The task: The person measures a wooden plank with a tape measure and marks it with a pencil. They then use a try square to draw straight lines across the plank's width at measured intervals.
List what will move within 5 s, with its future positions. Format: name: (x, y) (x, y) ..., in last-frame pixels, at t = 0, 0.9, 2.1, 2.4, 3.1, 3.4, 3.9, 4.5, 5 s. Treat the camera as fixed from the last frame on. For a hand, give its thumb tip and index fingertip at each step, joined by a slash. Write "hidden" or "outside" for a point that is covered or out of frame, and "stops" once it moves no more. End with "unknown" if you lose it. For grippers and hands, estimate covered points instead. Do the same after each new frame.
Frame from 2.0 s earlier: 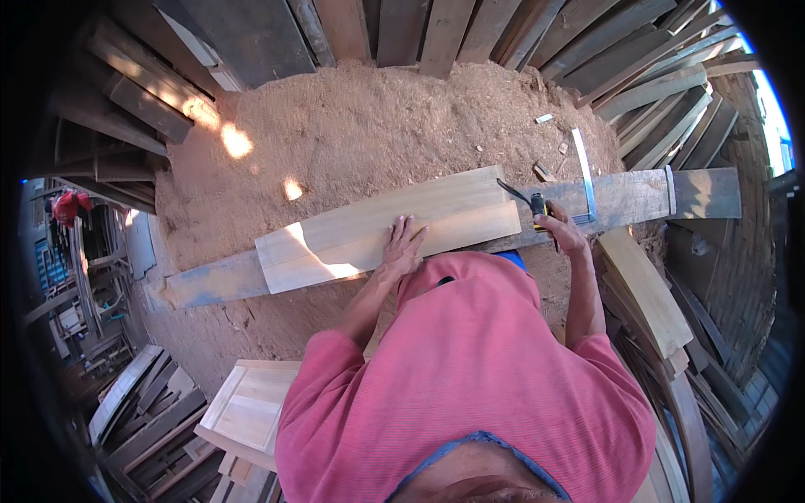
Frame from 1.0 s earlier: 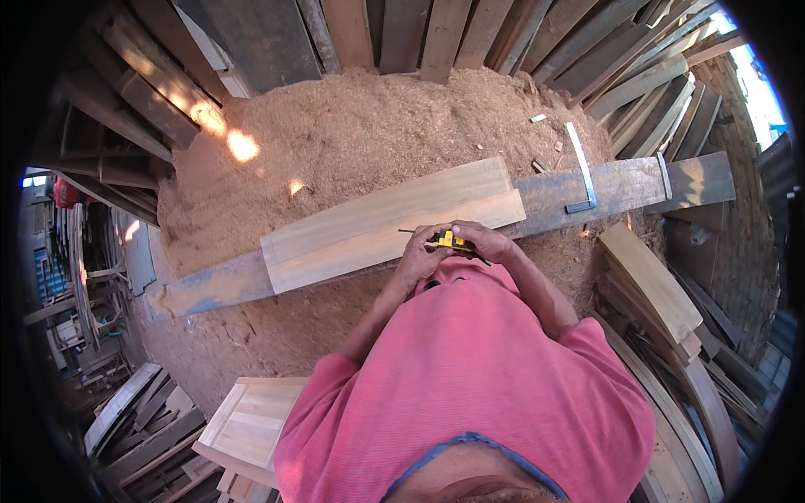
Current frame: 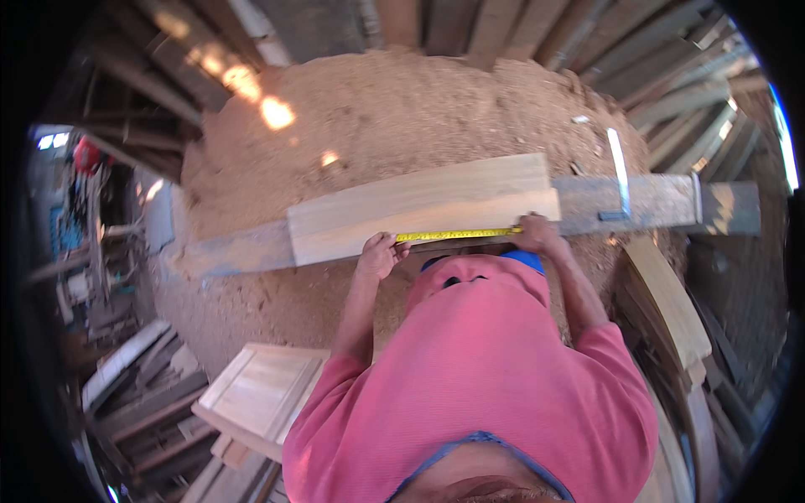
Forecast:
yellow and black tape measure: (523, 229) (463, 218) (587, 211) (542, 201) (467, 204) (539, 208) (558, 208) (555, 209) (544, 246)
black pencil: hidden (504, 215) hidden hidden (510, 198) (579, 206) (599, 212) (596, 214) (579, 210)
left hand: (394, 233)/(393, 235) (430, 238)/(434, 236) (361, 223)/(368, 225) (469, 261)/(462, 257) (448, 294)/(445, 292) (442, 282)/(425, 272) (455, 255)/(433, 237) (446, 259)/(427, 250) (389, 245)/(388, 247)
right hand: (513, 237)/(524, 230) (451, 223)/(465, 216) (580, 211)/(585, 207) (535, 204)/(542, 196) (467, 203)/(471, 195) (534, 211)/(542, 203) (555, 210)/(560, 204) (549, 212)/(557, 203) (536, 247)/(543, 244)

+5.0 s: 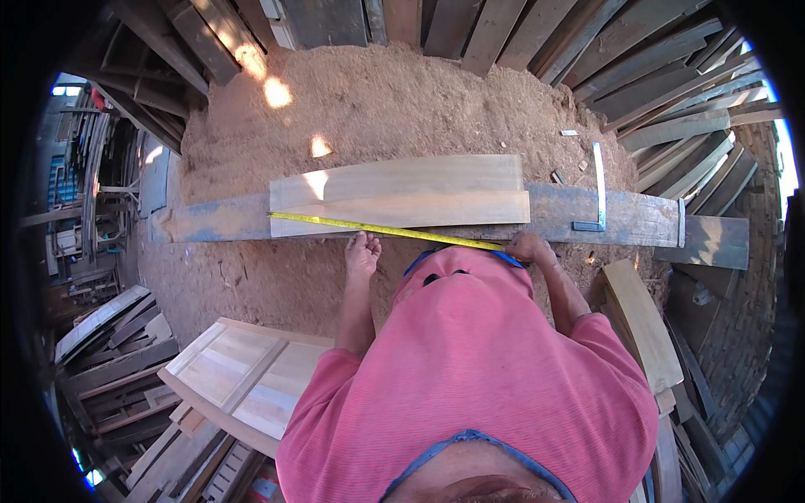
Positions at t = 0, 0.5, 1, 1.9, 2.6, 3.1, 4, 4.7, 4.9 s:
light wooden plank: (399, 194) (399, 194) (399, 194) (399, 194) (399, 194) (399, 194) (399, 194) (387, 203) (384, 215)
yellow and black tape measure: (513, 249) (495, 238) (454, 194) (536, 174) (538, 189) (566, 211) stops
black pencil: (552, 217) (532, 210) (509, 203) (572, 192) hidden hidden hidden hidden hidden
left hand: (360, 229)/(360, 231) (391, 201)/(393, 202) (342, 197)/(346, 202) (394, 222)/(371, 204) (403, 223)/(372, 204) (405, 227)/(375, 200) (368, 232)/(336, 251) (366, 230)/(364, 244) (362, 231)/(362, 236)
right hand: (504, 249)/(513, 248) (494, 240)/(504, 240) (462, 195)/(473, 195) (529, 184)/(539, 181) (532, 203)/(539, 205) (559, 207)/(566, 215) (574, 201)/(589, 193) (472, 167)/(473, 167) (476, 195)/(477, 191)

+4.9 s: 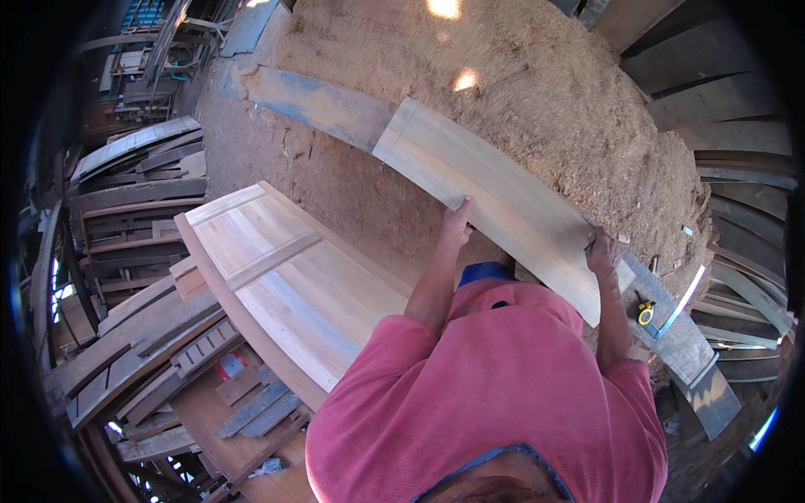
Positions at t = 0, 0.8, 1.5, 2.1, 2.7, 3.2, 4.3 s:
light wooden plank: (506, 201) (526, 202) (551, 182) (566, 186) (551, 215) (528, 224) (558, 221)
black pencil: hidden hidden hidden (682, 317) (650, 326) hidden hidden
left hand: (469, 196)/(464, 196) (500, 188)/(497, 190) (567, 191)/(574, 163) (559, 186)/(563, 154) (510, 217)/(541, 201) (501, 238)/(529, 231) (551, 262)/(568, 218)
right hand: (592, 235)/(595, 231) (593, 220)/(596, 218) (601, 181)/(603, 185) (694, 292)/(695, 279) (649, 314)/(630, 314) (603, 325)/(595, 325) (648, 322)/(636, 341)

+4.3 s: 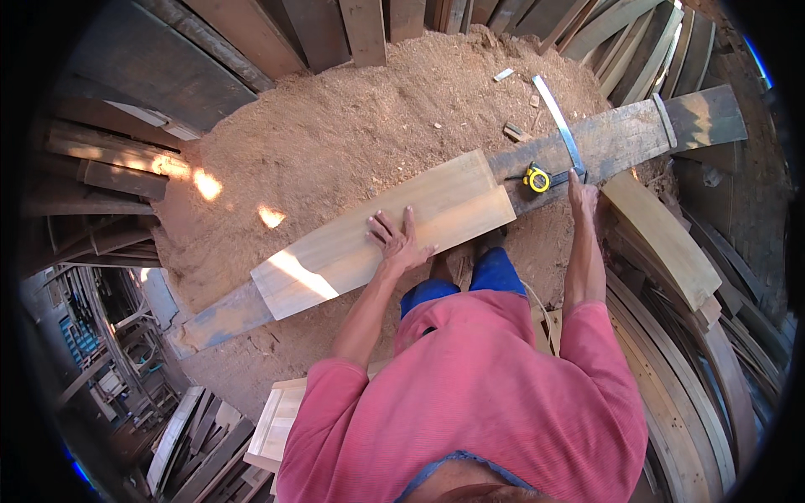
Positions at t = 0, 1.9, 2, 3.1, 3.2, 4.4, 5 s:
metal try square: (563, 132) (466, 230) (466, 230) (470, 217) (470, 217) (473, 211) (472, 210)
left hand: (433, 248)/(405, 209) (422, 256)/(420, 215) (428, 263)/(430, 219) (448, 256)/(469, 228) stops
right hand: (569, 169)/(586, 190) (456, 260)/(457, 262) (453, 259)/(455, 261) (474, 244)/(471, 242) (468, 245)/(465, 243) (460, 239)/(457, 241) (460, 239)/(457, 244)

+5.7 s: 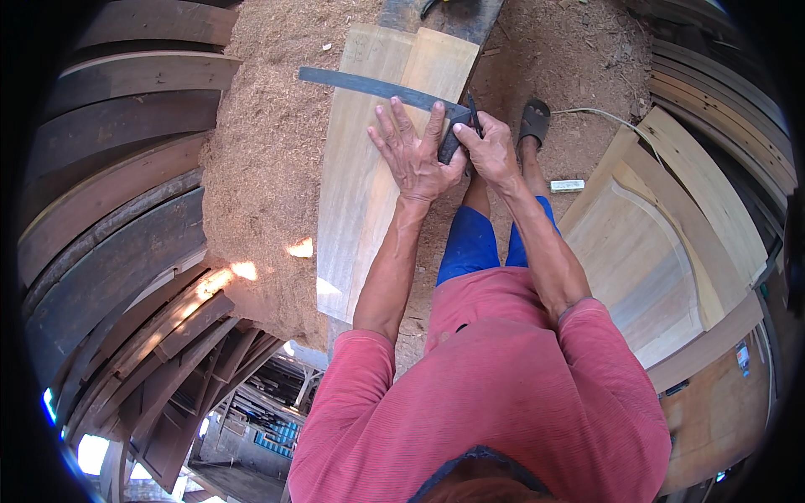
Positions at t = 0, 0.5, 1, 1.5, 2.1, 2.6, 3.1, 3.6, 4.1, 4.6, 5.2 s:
black pencil: (475, 117) (489, 77) (375, 63) (494, 49) (442, 47) (371, 59) (479, 92) (477, 95) (479, 73) (457, 142) (457, 146)
metal try square: (395, 92) (398, 91) (382, 84) (389, 86) (399, 88) (383, 83) (397, 86) (398, 88) (388, 112) (383, 115) (418, 115)
right hand: (454, 126)/(456, 128) (463, 82)/(455, 77) (367, 68)/(366, 61) (478, 64)/(478, 53) (436, 48)/(424, 39) (362, 67)/(359, 62) (468, 93)/(465, 89) (464, 96)/(465, 91) (461, 73)/(456, 67) (445, 154)/(454, 149) (477, 147)/(478, 144)

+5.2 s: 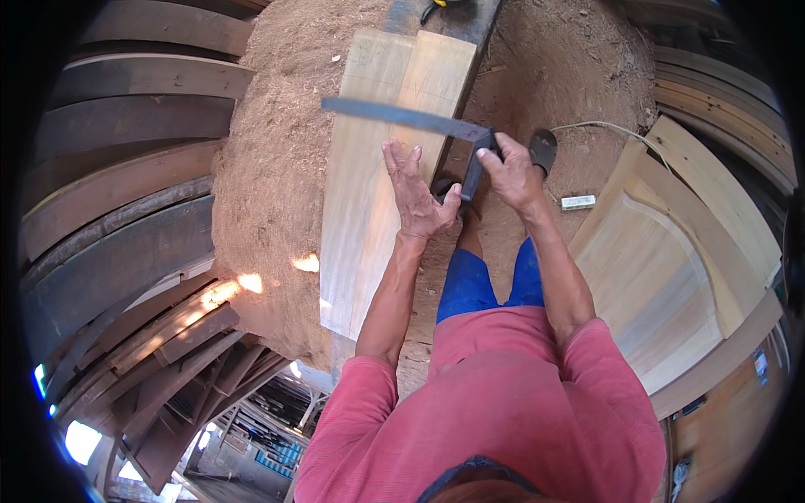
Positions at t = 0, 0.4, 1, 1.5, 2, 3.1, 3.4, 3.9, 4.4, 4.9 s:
black pencil: (461, 152) (461, 155) (466, 150) (466, 151) (466, 151) (468, 151) (529, 132) (462, 101) (380, 99) (417, 109)
metal try square: (421, 121) (392, 130) (392, 121) (393, 122) (394, 122) (394, 123) (393, 123) (395, 121) (384, 116) (389, 118)
left hand: (459, 185)/(417, 144) (450, 178)/(429, 135) (446, 173)/(441, 132) (448, 173)/(441, 130) (449, 174)/(441, 132) (452, 174)/(443, 132) (454, 178)/(443, 132) (460, 178)/(448, 133) stops
right hand: (481, 152)/(482, 149) (446, 160)/(450, 163) (448, 154)/(453, 160) (447, 155)/(453, 160) (447, 156)/(453, 163) (452, 157)/(456, 160) (504, 124)/(503, 119) (454, 103)/(449, 92) (374, 107)/(369, 96) (411, 115)/(407, 107)

